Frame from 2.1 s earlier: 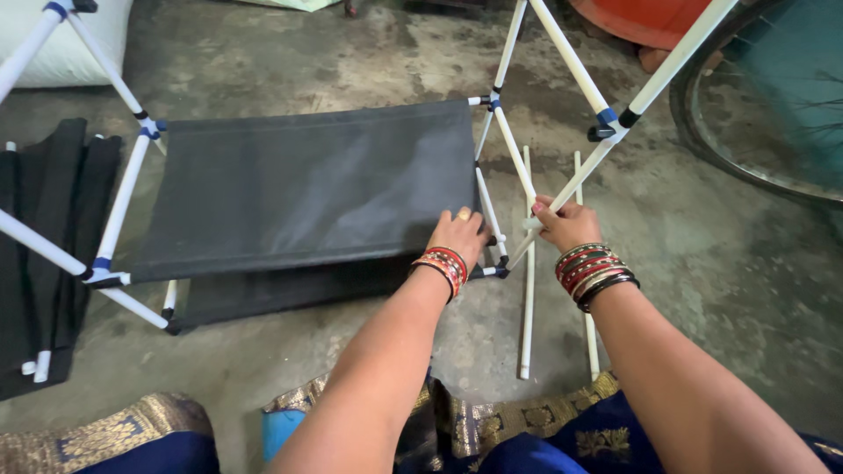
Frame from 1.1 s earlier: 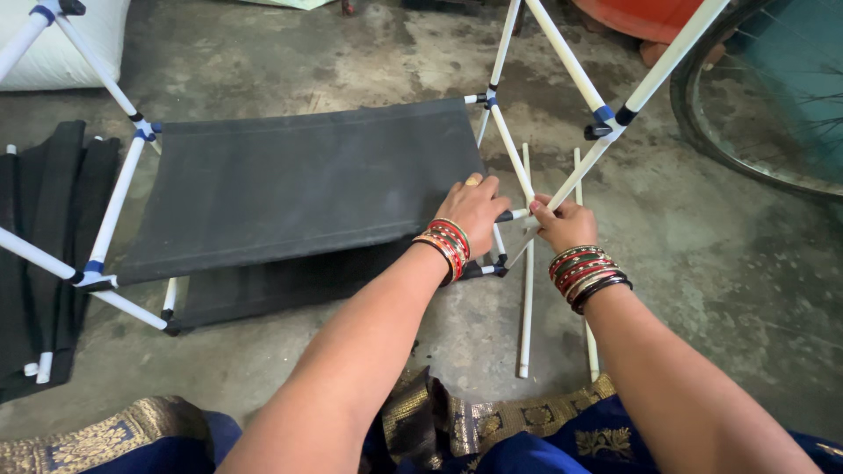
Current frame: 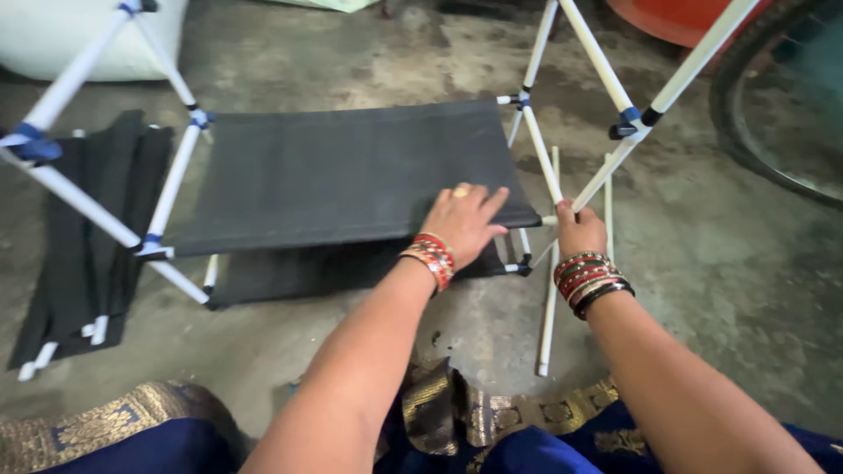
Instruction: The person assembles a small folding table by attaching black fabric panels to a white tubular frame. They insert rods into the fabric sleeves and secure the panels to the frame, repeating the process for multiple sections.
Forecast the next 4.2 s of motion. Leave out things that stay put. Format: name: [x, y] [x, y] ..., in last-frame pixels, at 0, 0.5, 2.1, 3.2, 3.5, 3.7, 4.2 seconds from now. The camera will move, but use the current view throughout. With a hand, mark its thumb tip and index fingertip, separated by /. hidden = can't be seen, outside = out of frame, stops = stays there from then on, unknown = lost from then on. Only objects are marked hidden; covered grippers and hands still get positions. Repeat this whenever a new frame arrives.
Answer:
white tubular rack frame: [543, 155] [532, 153] [516, 161] [505, 167] [511, 150] [511, 150] [506, 143]
left hand: [505, 230]/[506, 189] [160, 252]/[151, 253] [125, 281]/[180, 279] [83, 258]/[116, 259] [165, 202]/[166, 208] [193, 174]/[171, 168] [183, 147]/[157, 141]
right hand: [562, 205]/[568, 207] [576, 199]/[562, 207] [521, 277]/[523, 255] [575, 208]/[552, 208] [534, 206]/[526, 216] [507, 152]/[513, 150] [515, 126]/[522, 141]

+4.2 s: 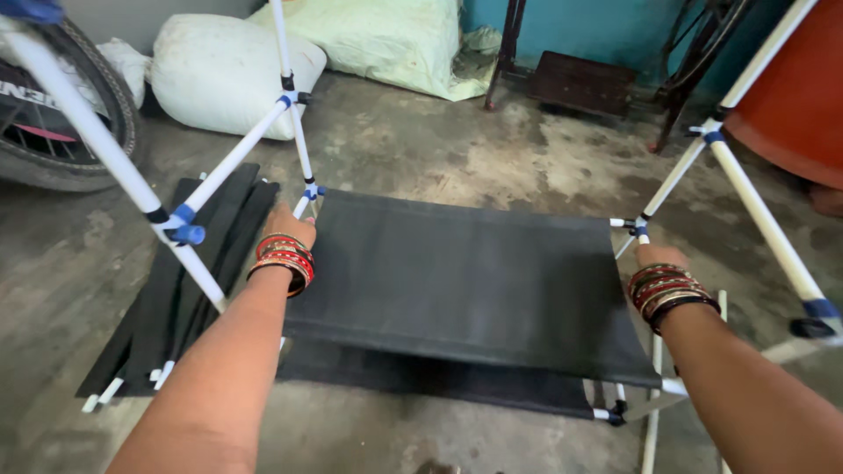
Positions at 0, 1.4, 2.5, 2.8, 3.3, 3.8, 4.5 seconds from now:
white tubular rack frame: [648, 276] [660, 289] stops
left hand: [309, 221]/[289, 212] [345, 258]/[323, 219] outside [16, 389]/[15, 377] [111, 366]/[86, 357] [171, 352]/[111, 332] [149, 349]/[109, 345]
right hand: [643, 246]/[647, 262] [565, 255]/[593, 227] [134, 363]/[135, 303] [90, 390]/[92, 342] [162, 375]/[160, 349] [177, 370]/[175, 351] [183, 364]/[179, 347]

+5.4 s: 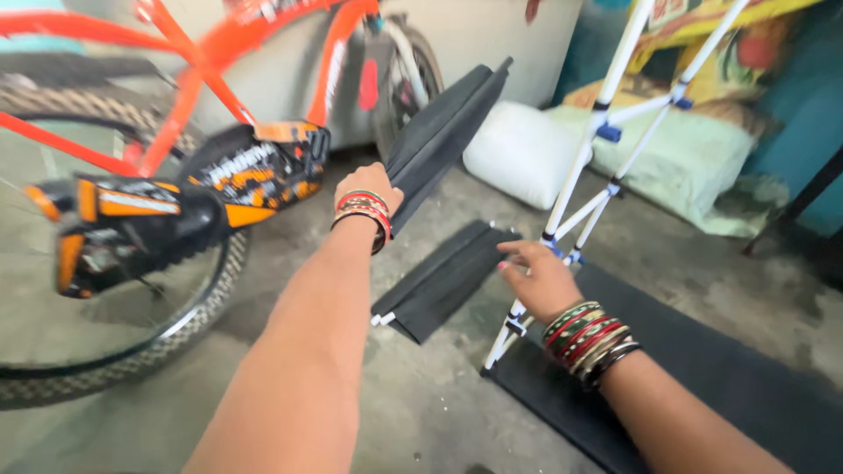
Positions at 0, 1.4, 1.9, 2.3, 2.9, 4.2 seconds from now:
black fabric panel with rods: [437, 142] [451, 96] [760, 224] [766, 305] [786, 385] [736, 403]
left hand: [396, 191]/[377, 180] [83, 131]/[153, 36] [554, 217]/[558, 171] [638, 288]/[637, 257] [661, 342]/[654, 319] [665, 333]/[669, 303]
right hand: [504, 266]/[502, 246] outside outside outside outside outside

